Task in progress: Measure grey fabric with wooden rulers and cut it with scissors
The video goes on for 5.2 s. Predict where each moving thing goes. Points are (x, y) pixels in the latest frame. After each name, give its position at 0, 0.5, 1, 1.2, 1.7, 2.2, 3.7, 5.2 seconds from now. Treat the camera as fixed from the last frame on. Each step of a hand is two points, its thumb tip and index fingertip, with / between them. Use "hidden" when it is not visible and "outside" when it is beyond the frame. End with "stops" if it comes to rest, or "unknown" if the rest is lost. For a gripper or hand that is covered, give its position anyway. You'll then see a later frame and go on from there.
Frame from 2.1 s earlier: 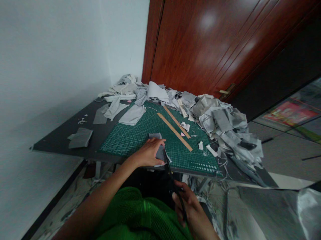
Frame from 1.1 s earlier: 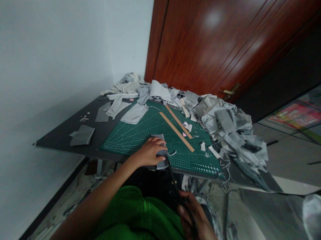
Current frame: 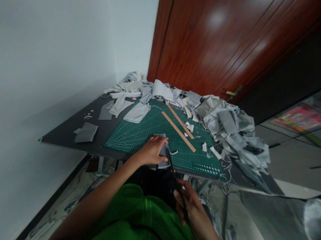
small grey fabric piece: (163, 151) (163, 152) (163, 152) (163, 152) (163, 153) (163, 152) (163, 158) (164, 158)
left hand: (165, 160)/(170, 142) (166, 161)/(170, 141) (166, 152)/(169, 140) (162, 146)/(166, 143) stops
right hand: (175, 190)/(174, 182) (176, 191)/(176, 183) (177, 191)/(177, 183) (180, 189)/(178, 183) (176, 181)/(176, 176) (174, 181)/(175, 174) (180, 188)/(179, 182) (174, 183)/(175, 175)

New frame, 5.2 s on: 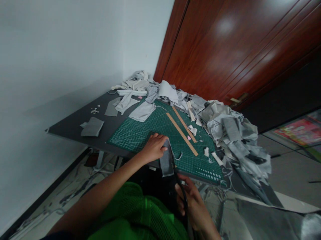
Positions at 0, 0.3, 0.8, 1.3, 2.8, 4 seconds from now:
black scissors: (177, 177) (178, 177) (177, 171) (177, 169) (175, 164) (175, 166)
right hand: (177, 185)/(177, 177) (178, 184)/(178, 177) (178, 177)/(178, 173) (176, 175)/(176, 170) (173, 169)/(175, 165) (174, 170)/(175, 165)

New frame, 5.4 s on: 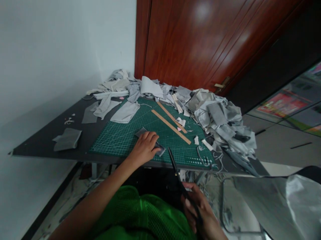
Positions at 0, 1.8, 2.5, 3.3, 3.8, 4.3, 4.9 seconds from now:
small grey fabric piece: (152, 142) (150, 137) (149, 137) (149, 134) (144, 129) (147, 116) (153, 116)
black scissors: (179, 180) (180, 144) (180, 144) (180, 144) (174, 140) (178, 138) (184, 117)
left hand: (160, 149)/(160, 139) (156, 144)/(158, 138) (154, 143)/(156, 138) (158, 151)/(162, 140) (156, 142)/(157, 133) (162, 122)/(159, 117) (162, 122)/(166, 122)
right hand: (185, 198)/(182, 186) (159, 183)/(159, 181) (143, 171)/(138, 169) (159, 166)/(155, 158) (174, 140)/(174, 141) (180, 138)/(178, 138) (183, 118)/(184, 120)

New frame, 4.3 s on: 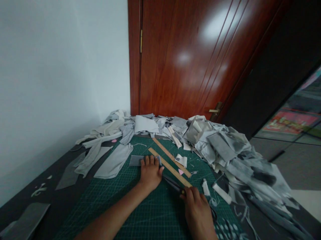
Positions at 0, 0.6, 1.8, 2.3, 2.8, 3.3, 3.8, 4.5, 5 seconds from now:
small grey fabric piece: (143, 161) (150, 161) (160, 169) (160, 168) (165, 164) (162, 167) (164, 168) stops
black scissors: (184, 193) (188, 154) (191, 161) stops
left hand: (162, 167)/(157, 159) (161, 168)/(166, 166) (161, 156)/(161, 157) (158, 156)/(157, 156) (164, 164)/(166, 160) (163, 162)/(166, 161) (163, 161)/(166, 163) (163, 161)/(162, 165) (164, 162)/(161, 162)
right hand: (186, 193)/(183, 192) (186, 156)/(187, 156) (165, 166)/(164, 168) (163, 171)/(159, 172) (165, 162)/(165, 169) (165, 162)/(168, 165) (168, 161)/(167, 163) (169, 160)/(167, 163) (172, 159)/(169, 162)

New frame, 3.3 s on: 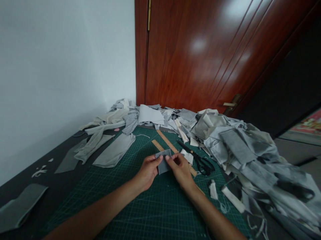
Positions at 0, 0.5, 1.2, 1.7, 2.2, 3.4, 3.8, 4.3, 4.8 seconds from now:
left hand: (165, 156)/(168, 156) (164, 155)/(168, 157) (164, 155)/(164, 159) (165, 156)/(163, 156) (165, 155)/(161, 163) (166, 158)/(165, 161) (161, 153)/(160, 157) (164, 156)/(162, 161) (166, 159)/(161, 164)
right hand: (167, 157)/(170, 160) (171, 155)/(170, 157) (172, 155)/(169, 157) (175, 154)/(172, 157) (175, 155)/(172, 158) (169, 158)/(168, 158) (173, 155)/(171, 157) (178, 153)/(174, 157) (167, 160)/(171, 153)

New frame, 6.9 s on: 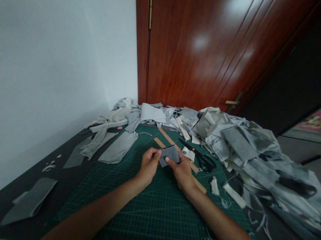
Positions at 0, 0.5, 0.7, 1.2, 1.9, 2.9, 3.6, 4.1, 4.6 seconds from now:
small grey fabric piece: (169, 156) (172, 153) (171, 154) (169, 153) (164, 158) (162, 157) (167, 155) stops
left hand: (163, 150)/(161, 155) (167, 151)/(164, 157) (169, 153)/(166, 155) (167, 151)/(163, 157) (168, 155)/(169, 154) (167, 153)/(167, 156) (167, 155)/(169, 150) stops
right hand: (166, 157)/(168, 154) (172, 152)/(174, 151) (169, 155)/(172, 153) (168, 156)/(172, 160) (164, 163)/(171, 150) (169, 166)/(163, 163) (172, 155)/(169, 156) stops

